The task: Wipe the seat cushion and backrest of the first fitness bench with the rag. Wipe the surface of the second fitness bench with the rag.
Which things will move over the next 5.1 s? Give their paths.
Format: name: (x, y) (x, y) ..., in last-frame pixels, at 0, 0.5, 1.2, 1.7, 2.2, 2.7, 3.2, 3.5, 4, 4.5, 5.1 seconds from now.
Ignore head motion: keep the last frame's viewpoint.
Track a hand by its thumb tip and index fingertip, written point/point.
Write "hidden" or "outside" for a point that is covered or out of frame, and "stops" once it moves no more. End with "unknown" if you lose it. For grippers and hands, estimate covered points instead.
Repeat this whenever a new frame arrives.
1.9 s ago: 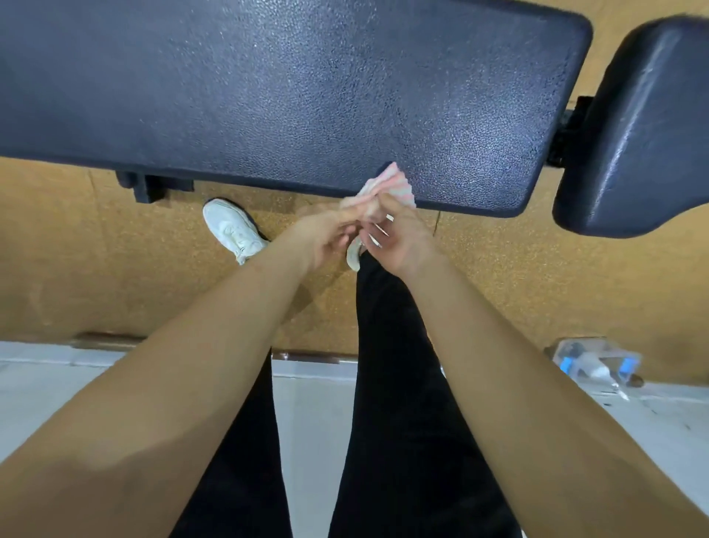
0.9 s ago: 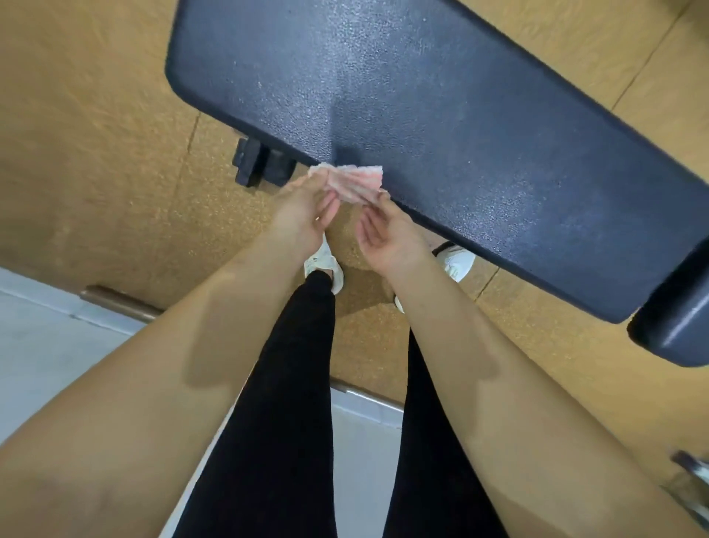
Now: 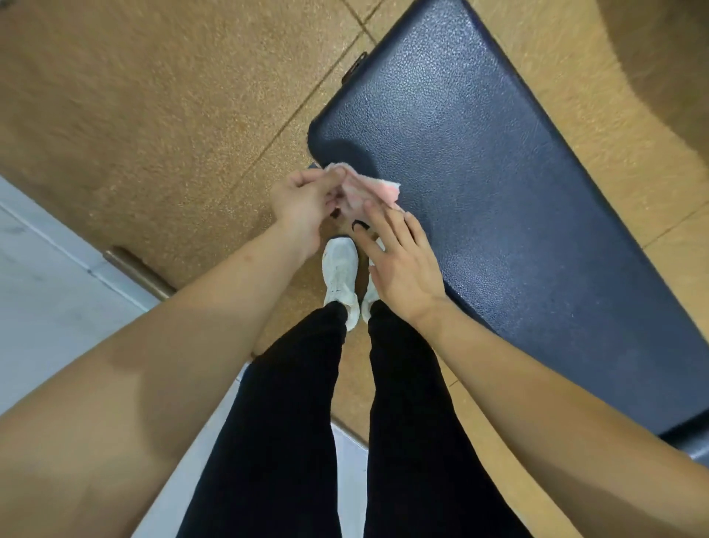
pink and white striped rag: (363, 191) (326, 122) (364, 87) (420, 17) outside hidden hidden hidden hidden outside outside
left hand: (344, 178)/(332, 181) (298, 92)/(295, 96) (364, 64)/(376, 37) outside outside unknown
right hand: (379, 256)/(363, 223) (331, 189)/(314, 146) (364, 149)/(414, 77) (379, 159)/(417, 79) (350, 70)/(421, 71) unknown

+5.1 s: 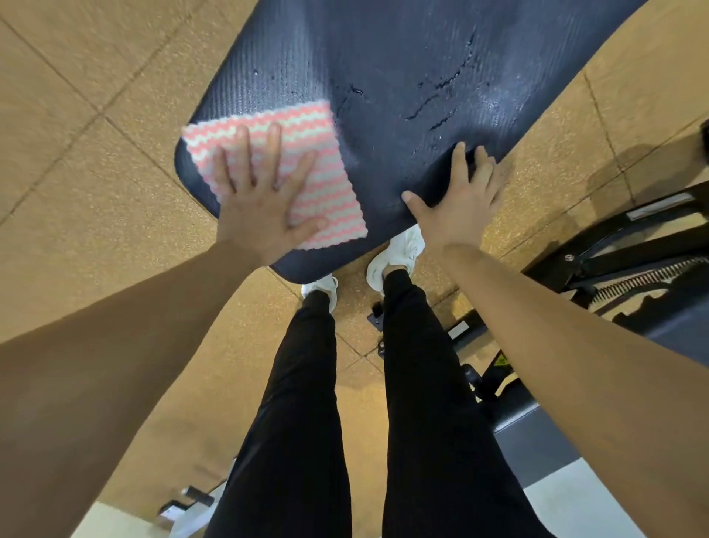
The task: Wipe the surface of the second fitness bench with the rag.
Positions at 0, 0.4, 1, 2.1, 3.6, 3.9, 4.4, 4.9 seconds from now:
pink and white striped rag: (277, 175) (269, 137) (327, 195) (393, 157) outside outside (493, 71) outside
left hand: (325, 216)/(305, 147) (331, 164)/(272, 108) (378, 222)/(357, 167) (439, 187)/(422, 127) outside outside (558, 103)/(538, 50) outside
right hand: (407, 191)/(464, 146) (412, 192)/(464, 143) (445, 167)/(466, 134) (504, 106)/(536, 44) (543, 45)/outside (558, 41)/outside outside outside

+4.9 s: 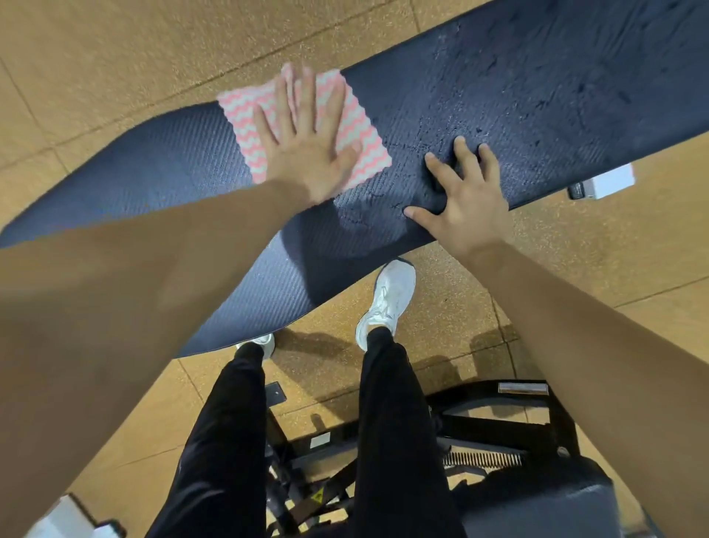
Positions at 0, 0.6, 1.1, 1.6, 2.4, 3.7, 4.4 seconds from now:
pink and white striped rag: (305, 131) (350, 208) (392, 109) (412, 181) (465, 77) (581, 130) outside
left hand: (357, 141)/(336, 84) (389, 248)/(394, 198) (444, 132)/(426, 67) (455, 234)/(457, 181) (506, 123)/(510, 55) (619, 182)/(635, 128) (674, 5)/outside
right hand: (409, 206)/(434, 154) (468, 198)/(478, 160) (502, 172)/(556, 108) (507, 170)/(555, 103) (571, 152)/(585, 122) (659, 114)/(701, 54) outside

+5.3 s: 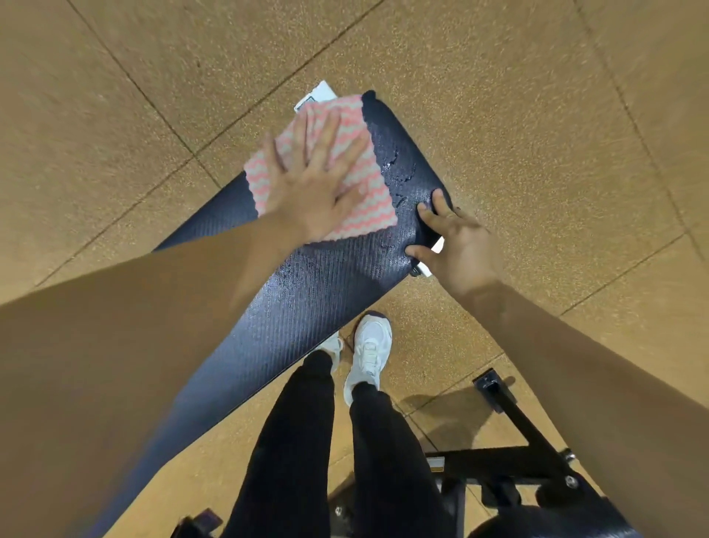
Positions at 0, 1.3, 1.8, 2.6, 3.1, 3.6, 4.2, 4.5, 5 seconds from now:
pink and white striped rag: (323, 169) (386, 170) (366, 148) (288, 159) (352, 125) (418, 174) (429, 196) (391, 144) (282, 168)
left hand: (363, 179)/(360, 128) (382, 155)/(388, 103) (326, 251)/(302, 213) (227, 206)/(234, 192) (343, 119)/(342, 100) (408, 170)/(414, 154) (421, 194)/(430, 168) (385, 131)/(389, 101) (261, 165)/(253, 166)
right hand: (408, 244)/(420, 198) (413, 205)/(426, 158) (367, 167)/(387, 99) (272, 163)/(271, 139) (352, 139)/(360, 94) (428, 197)/(435, 198) (447, 202)/(433, 200) (418, 156)/(420, 127) (290, 146)/(285, 131)

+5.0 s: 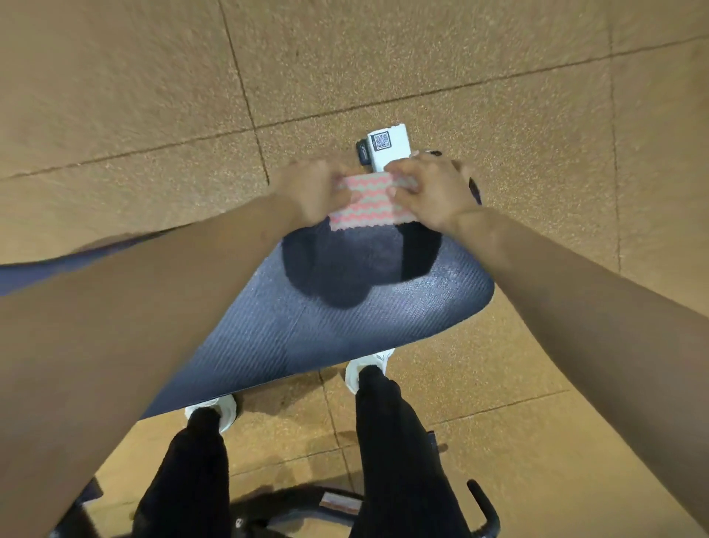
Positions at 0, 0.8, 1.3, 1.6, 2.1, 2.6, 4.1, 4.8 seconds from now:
pink and white striped rag: (371, 200) (125, 260) outside outside outside outside outside outside
left hand: (357, 190)/(344, 184) (95, 256)/(92, 249) outside outside outside outside outside outside
right hand: (391, 187)/(387, 170) (127, 256)/(139, 232) (6, 283)/(23, 260) outside outside outside outside outside

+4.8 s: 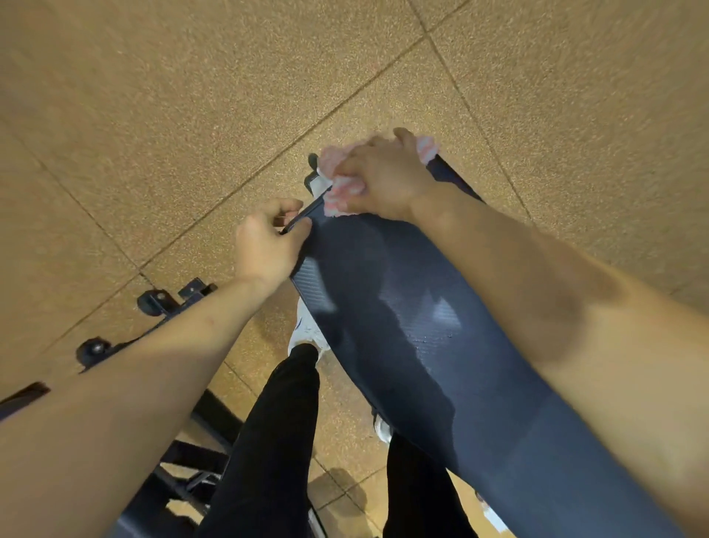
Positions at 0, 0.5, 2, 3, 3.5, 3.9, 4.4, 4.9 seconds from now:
pink and white striped rag: (357, 177) (345, 200) (372, 379) (464, 467) (497, 489) outside outside outside
left hand: (305, 220)/(302, 210) (339, 191)/(348, 185) (392, 396)/(381, 393) (478, 483)/(463, 482) (511, 507)/(497, 497) outside outside outside
right hand: (336, 200)/(341, 184) (353, 240)/(343, 208) (468, 463)/(454, 425) outside/(560, 507) outside/(567, 525) outside outside outside

